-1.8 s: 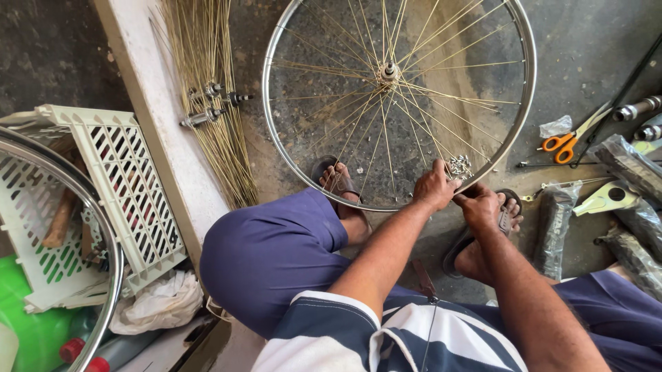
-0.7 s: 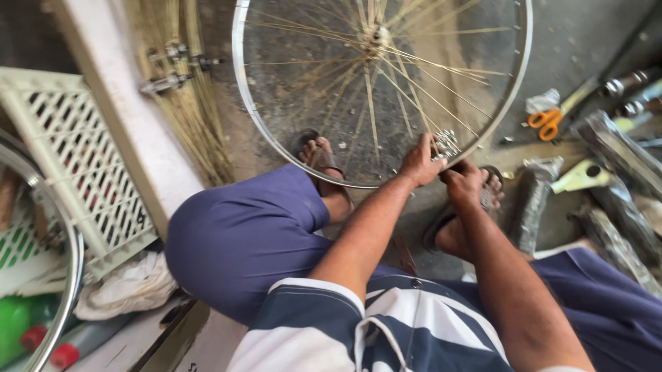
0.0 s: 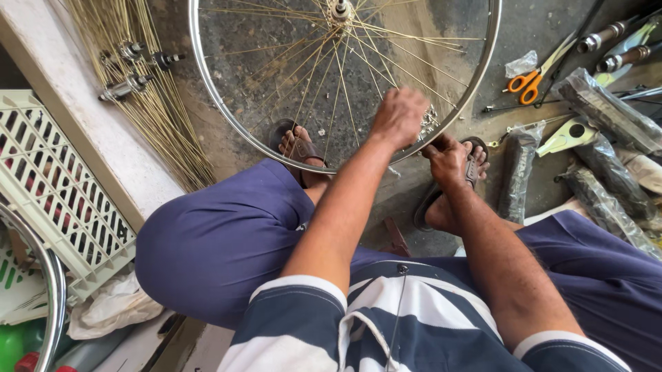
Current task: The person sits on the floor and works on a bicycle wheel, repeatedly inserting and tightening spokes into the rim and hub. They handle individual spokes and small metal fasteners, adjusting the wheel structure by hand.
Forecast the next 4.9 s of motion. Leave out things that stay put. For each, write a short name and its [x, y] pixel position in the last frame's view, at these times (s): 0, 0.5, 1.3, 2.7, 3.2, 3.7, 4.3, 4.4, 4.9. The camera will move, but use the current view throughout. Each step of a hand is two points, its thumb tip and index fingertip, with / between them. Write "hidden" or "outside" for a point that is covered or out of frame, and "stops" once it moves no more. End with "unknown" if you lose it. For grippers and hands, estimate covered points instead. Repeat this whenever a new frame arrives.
silver bicycle wheel with brass-coloured spokes: [343, 19] [344, 14] [346, 13] [358, 17] [353, 14] [353, 16] [349, 17] stops
left hand: [415, 111]/[422, 107] [426, 137]/[436, 123] [432, 136]/[435, 124] [317, 58]/[311, 58] [304, 49]/[300, 44] [299, 30]/[297, 13] [340, 118]/[336, 121] stops
right hand: [424, 145]/[423, 139] [424, 147]/[428, 133] [427, 148]/[429, 133] [437, 129]/[460, 111] [435, 130]/[456, 112] [435, 131]/[457, 113] [449, 116]/[469, 110] [450, 119]/[469, 111] [321, 110]/[323, 99]

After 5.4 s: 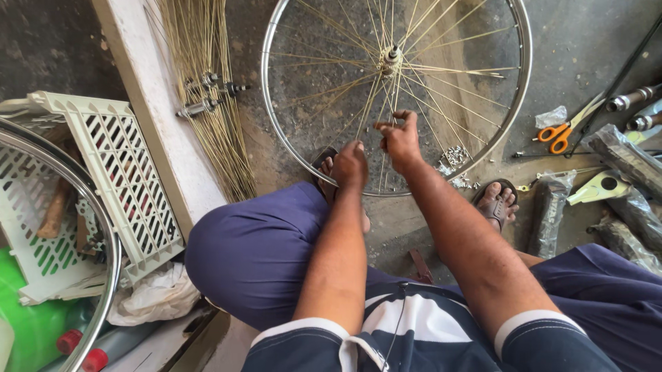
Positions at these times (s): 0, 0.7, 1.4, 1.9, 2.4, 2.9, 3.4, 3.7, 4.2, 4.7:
silver bicycle wheel with brass-coloured spokes: [394, 62] [387, 61] [388, 61] [387, 63] [379, 67] [378, 69] [378, 67] [380, 66] [382, 54] [383, 57]
left hand: [361, 144]/[359, 140] [390, 140]/[397, 143] [434, 178]/[426, 171] [443, 173]/[433, 164] [444, 161]/[435, 154] [445, 161]/[436, 153] [443, 160]/[435, 154] [441, 161]/[439, 155] [446, 166]/[444, 164] [451, 166]/[445, 164]
right hand: [386, 128]/[395, 116] [410, 163]/[412, 147] [479, 184]/[473, 183] [463, 188]/[464, 186] [462, 178]/[467, 171] [448, 176]/[449, 172] stops

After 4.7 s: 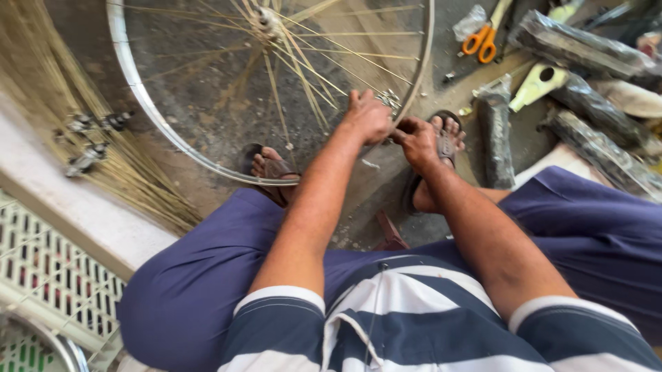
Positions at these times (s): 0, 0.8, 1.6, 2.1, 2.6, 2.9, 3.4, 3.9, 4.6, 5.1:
silver bicycle wheel with brass-coloured spokes: [269, 28] [270, 30] [273, 32] [280, 34] [290, 32] [282, 32] [286, 41] [269, 26] [270, 31] [267, 23]
left hand: [389, 123]/[383, 121] [383, 122]/[381, 122] [382, 126]/[383, 124] [391, 128]/[387, 126] [378, 120]/[364, 101] [363, 127]/[344, 120] [375, 137]/[367, 133] [382, 109]/[373, 105] [384, 110]/[375, 108] [388, 111]/[373, 104]
right hand: [388, 131]/[391, 127] [402, 128]/[401, 119] [410, 139]/[411, 136] [463, 49]/[469, 50] unknown

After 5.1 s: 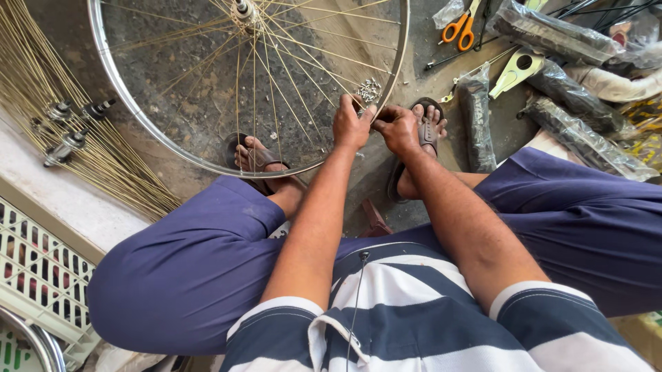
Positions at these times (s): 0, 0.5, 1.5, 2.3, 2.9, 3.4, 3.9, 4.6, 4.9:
left hand: [372, 107]/[357, 100] [372, 111]/[356, 103] [372, 114]/[354, 105] [268, 69]/[264, 76] [218, 65]/[211, 61] [235, 76]/[230, 63] [237, 63]/[229, 45] [276, 82]/[255, 68] [279, 28]/[254, 4]
right hand: [372, 122]/[372, 116] [410, 100]/[413, 94] [387, 126]/[388, 119] [375, 128]/[375, 120] [369, 133]/[366, 123] [371, 133]/[367, 122] [368, 130]/[365, 118] [366, 126]/[362, 117] [361, 128]/[358, 120]

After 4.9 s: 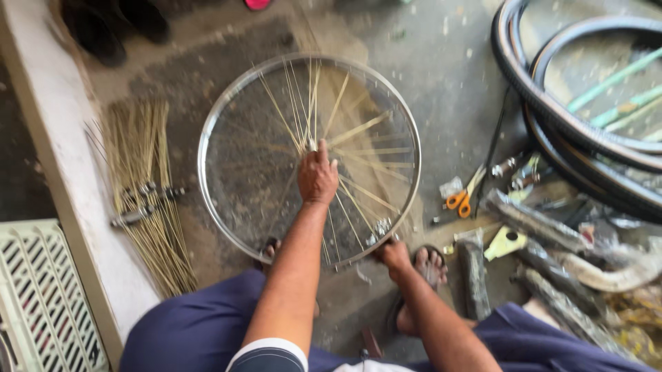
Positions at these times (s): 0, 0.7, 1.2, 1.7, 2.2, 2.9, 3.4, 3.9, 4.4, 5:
silver bicycle wheel with brass-coloured spokes: [310, 157] [318, 151] [317, 148] [316, 146] [324, 147] [327, 147] [328, 145] stops
left hand: [334, 162]/[323, 146] [270, 180]/[278, 182] [320, 175]/[305, 167] [340, 205]/[336, 204] [372, 230]/[366, 227] [390, 223]/[383, 220] [389, 223]/[382, 219] [390, 223]/[383, 221] [385, 233]/[387, 229] [384, 233]/[387, 228]
right hand: [377, 247]/[375, 240] [379, 244]/[377, 237] [384, 248]/[381, 241] [382, 246]/[380, 236] [395, 237]/[398, 237] [400, 240]/[401, 235] [395, 237]/[405, 234] [394, 234]/[403, 234] [392, 236]/[398, 234] [394, 241]/[399, 239]

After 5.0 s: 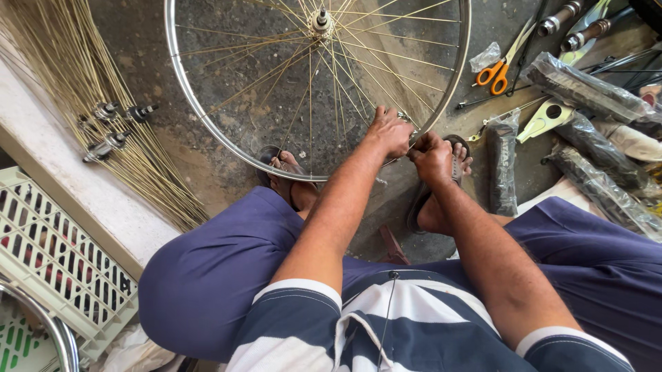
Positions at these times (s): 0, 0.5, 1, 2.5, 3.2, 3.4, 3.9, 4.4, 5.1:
silver bicycle wheel with brass-coloured spokes: [320, 27] [319, 25] [314, 23] [327, 38] [309, 49] [308, 51] [308, 52] [307, 47] [309, 44]
left hand: [400, 145]/[402, 138] [401, 148]/[401, 141] [402, 139]/[404, 131] [365, 141]/[357, 136] [401, 130]/[391, 126] stops
right hand: [411, 152]/[417, 149] [410, 152]/[418, 148] [400, 157]/[403, 156] [419, 131]/[423, 128] [418, 146]/[417, 141] [411, 150]/[410, 145] [402, 147]/[415, 143] [402, 148]/[406, 145] [406, 147]/[408, 141]

